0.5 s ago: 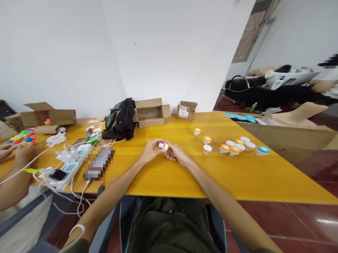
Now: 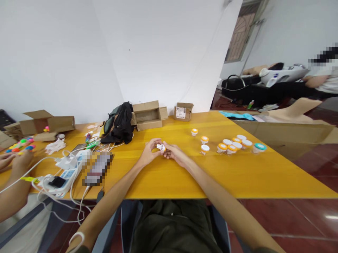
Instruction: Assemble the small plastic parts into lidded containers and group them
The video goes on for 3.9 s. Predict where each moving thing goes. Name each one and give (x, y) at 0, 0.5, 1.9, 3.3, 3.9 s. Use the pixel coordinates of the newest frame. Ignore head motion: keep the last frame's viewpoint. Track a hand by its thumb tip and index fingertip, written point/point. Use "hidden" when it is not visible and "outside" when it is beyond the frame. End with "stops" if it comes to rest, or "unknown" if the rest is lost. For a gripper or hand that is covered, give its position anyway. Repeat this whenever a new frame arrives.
left hand: (164, 152)/(162, 141) (152, 148)/(151, 144) (160, 150)/(159, 145) (163, 153)/(161, 147) (163, 155)/(162, 147)
right hand: (160, 141)/(161, 150) (161, 146)/(163, 145) (158, 151)/(159, 146) (161, 149)/(160, 146) (162, 145)/(166, 155)

